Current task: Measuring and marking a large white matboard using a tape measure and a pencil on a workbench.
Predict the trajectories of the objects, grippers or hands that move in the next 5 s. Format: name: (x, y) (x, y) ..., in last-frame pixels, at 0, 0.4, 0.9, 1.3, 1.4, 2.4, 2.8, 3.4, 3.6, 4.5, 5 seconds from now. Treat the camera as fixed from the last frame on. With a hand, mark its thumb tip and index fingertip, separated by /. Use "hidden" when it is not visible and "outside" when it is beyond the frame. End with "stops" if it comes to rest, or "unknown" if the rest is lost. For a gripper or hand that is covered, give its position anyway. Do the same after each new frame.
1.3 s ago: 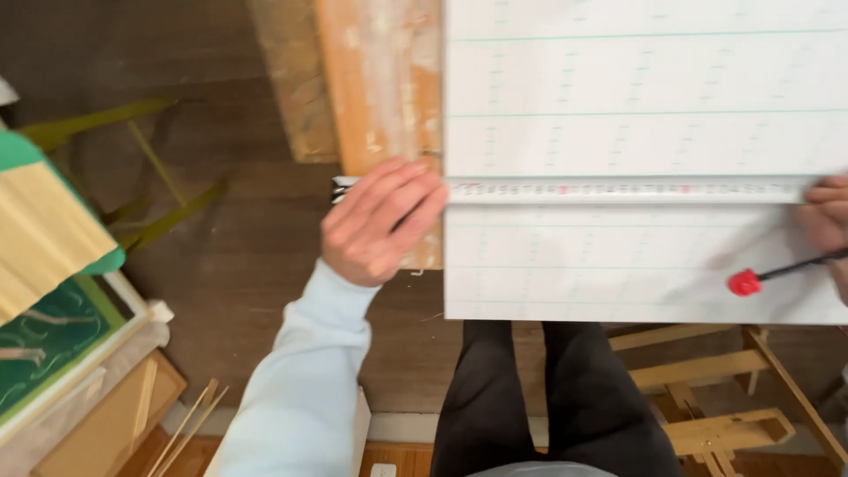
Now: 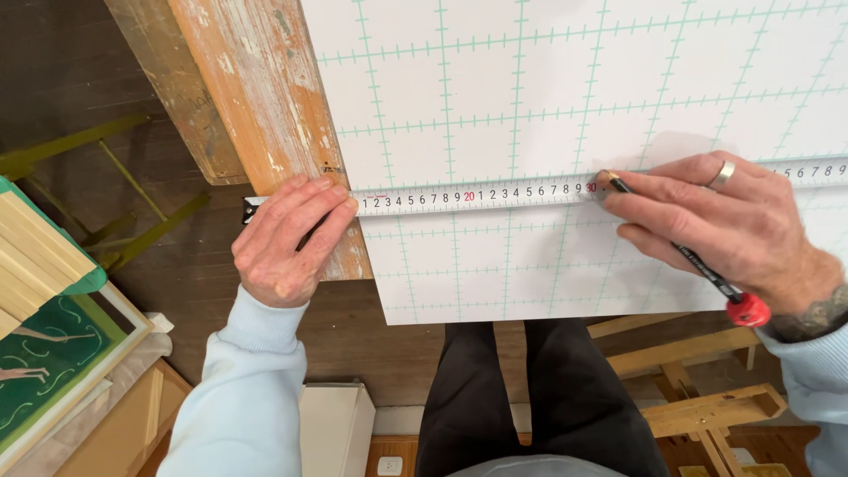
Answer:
black pencil with red topper: (689, 254) (664, 244) (660, 236) (661, 236) (661, 236) (707, 221) (654, 238) (707, 232) (725, 201) stops
white tape measure: (510, 193) (492, 195) (489, 196) (490, 196) (490, 196) (519, 185) (538, 191) (586, 186) stops
left hand: (344, 211)/(353, 197) (331, 218)/(342, 200) (331, 215)/(339, 201) (332, 219)/(338, 202) (331, 218)/(338, 202) (344, 208)/(345, 197) (498, 210)/(501, 184) (549, 197)/(569, 166) stops
right hand: (620, 219)/(622, 199) (618, 220)/(616, 206) (621, 216)/(617, 201) (624, 215)/(618, 203) (623, 217)/(618, 203) (669, 198)/(666, 187) (616, 215)/(617, 198) (636, 196)/(645, 174) (624, 184)/(627, 171) (615, 186)/(625, 173) (615, 184)/(624, 170)

